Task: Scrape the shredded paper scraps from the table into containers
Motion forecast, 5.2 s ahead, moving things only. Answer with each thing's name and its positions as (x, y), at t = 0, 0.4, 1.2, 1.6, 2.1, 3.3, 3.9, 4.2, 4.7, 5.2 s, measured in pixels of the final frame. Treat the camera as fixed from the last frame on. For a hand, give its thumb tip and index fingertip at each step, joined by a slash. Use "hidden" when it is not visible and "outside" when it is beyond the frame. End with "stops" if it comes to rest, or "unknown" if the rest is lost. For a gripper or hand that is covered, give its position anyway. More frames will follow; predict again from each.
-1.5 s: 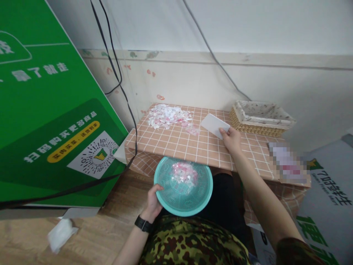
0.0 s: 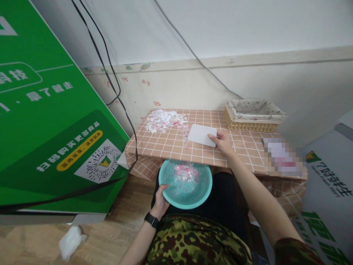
teal plastic colander: (185, 183) (186, 183) (185, 183) (185, 183) (185, 183) (182, 183) (179, 183) (177, 182) stops
white plastic scraper card: (202, 135) (204, 135) (198, 135) (196, 136) (187, 137) (197, 151) (194, 146) (186, 148) (200, 140) (200, 138)
left hand: (168, 185)/(171, 179) (168, 185)/(171, 181) (168, 185)/(171, 181) (168, 184)/(170, 180) (168, 185)/(170, 181) (163, 184)/(166, 181) (160, 181)/(164, 179) stops
right hand: (209, 136)/(207, 134) (210, 135)/(209, 133) (205, 137)/(203, 137) (203, 137)/(203, 140) (194, 138)/(198, 143) (204, 154)/(209, 160) (201, 152)/(201, 155) (192, 152)/(188, 150) (206, 146)/(206, 147) (207, 142)/(209, 147)

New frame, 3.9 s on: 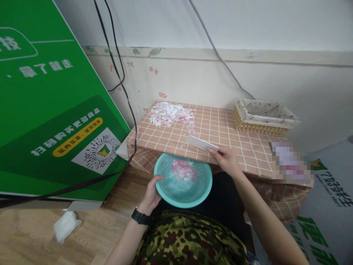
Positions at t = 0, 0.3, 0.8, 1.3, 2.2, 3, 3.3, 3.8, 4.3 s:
white plastic scraper card: (203, 144) (193, 145) (209, 138) (209, 136) (199, 133) (203, 148) (201, 147) (200, 138) (192, 144)
right hand: (210, 150)/(208, 153) (200, 149)/(196, 147) (216, 145)/(214, 145) (217, 141)/(218, 146) (207, 138)/(209, 144) (211, 153)/(215, 160) (208, 153)/(210, 159) (206, 143)/(205, 146) (199, 150)/(195, 148)

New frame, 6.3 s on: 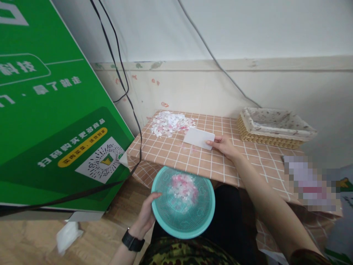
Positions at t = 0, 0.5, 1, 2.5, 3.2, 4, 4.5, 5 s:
teal plastic colander: (183, 202) (184, 202) (184, 202) (191, 204) (191, 201) (183, 198) (178, 195) (174, 193)
white plastic scraper card: (199, 138) (204, 141) (204, 140) (210, 148) (204, 156) (197, 165) (196, 146) (186, 148)
left hand: (161, 193)/(165, 193) (162, 193)/(165, 193) (162, 193)/(165, 193) (167, 196)/(171, 195) (168, 193)/(173, 192) (161, 191)/(165, 190) (158, 190)/(162, 189) (153, 189)/(157, 188)
right hand: (208, 143)/(205, 142) (212, 144)/(211, 143) (212, 144)/(210, 143) (219, 152)/(216, 149) unknown

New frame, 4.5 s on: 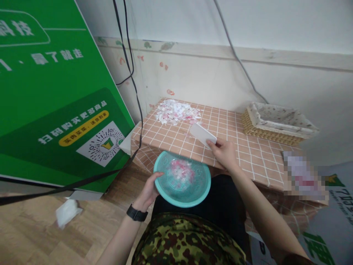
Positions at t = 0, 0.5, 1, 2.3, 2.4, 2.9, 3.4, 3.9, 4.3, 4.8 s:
white plastic scraper card: (203, 135) (193, 136) (190, 152) (201, 127) (200, 128) (197, 131) (197, 132) (197, 131) (204, 132) (200, 135)
right hand: (209, 141)/(208, 143) (200, 141)/(201, 147) (198, 157)/(193, 156) (208, 132)/(208, 137) (208, 132)/(208, 138) (204, 135)/(205, 141) (204, 134)/(206, 140) (203, 135)/(204, 141) (209, 137)/(208, 139) (207, 139)/(207, 142)

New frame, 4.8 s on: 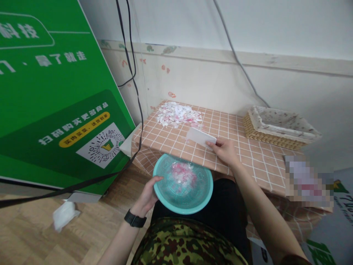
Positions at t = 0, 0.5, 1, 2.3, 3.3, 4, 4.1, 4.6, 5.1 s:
white plastic scraper card: (201, 138) (202, 136) (198, 136) (197, 149) (209, 135) (195, 135) (195, 132) (195, 144) (190, 152)
right hand: (209, 142)/(209, 145) (209, 140)/(210, 144) (204, 139)/(206, 145) (206, 154)/(207, 159) (216, 141)/(215, 143) (202, 137)/(203, 141) (202, 136)/(202, 141) (205, 148)/(206, 154) (198, 158)/(195, 158)

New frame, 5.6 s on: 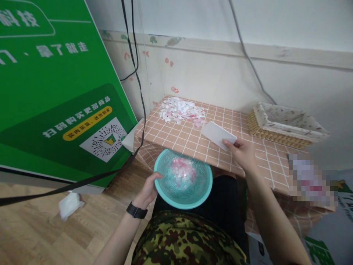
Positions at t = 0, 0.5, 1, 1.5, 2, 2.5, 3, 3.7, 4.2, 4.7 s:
teal plastic colander: (183, 179) (194, 183) (195, 183) (195, 183) (195, 184) (190, 181) (185, 179) (183, 178) (191, 184) (198, 187)
white plastic scraper card: (219, 135) (217, 132) (219, 130) (205, 125) (203, 131) (212, 139) (198, 153) (195, 152) (225, 125) (217, 125)
left hand: (163, 176)/(167, 173) (175, 185)/(179, 179) (176, 183)/(180, 179) (176, 182)/(180, 180) (176, 182)/(179, 180) (171, 180)/(175, 177) (166, 174)/(169, 173) (162, 173)/(166, 173) (171, 179)/(175, 178) (178, 181)/(182, 180)
right hand: (225, 141)/(223, 143) (224, 135)/(222, 137) (223, 135)/(223, 137) (212, 128)/(215, 134) (209, 133)/(212, 138) (218, 144)/(217, 148) (210, 156)/(205, 155) (204, 155)/(203, 157) (232, 130)/(233, 136) (223, 128)/(227, 133)

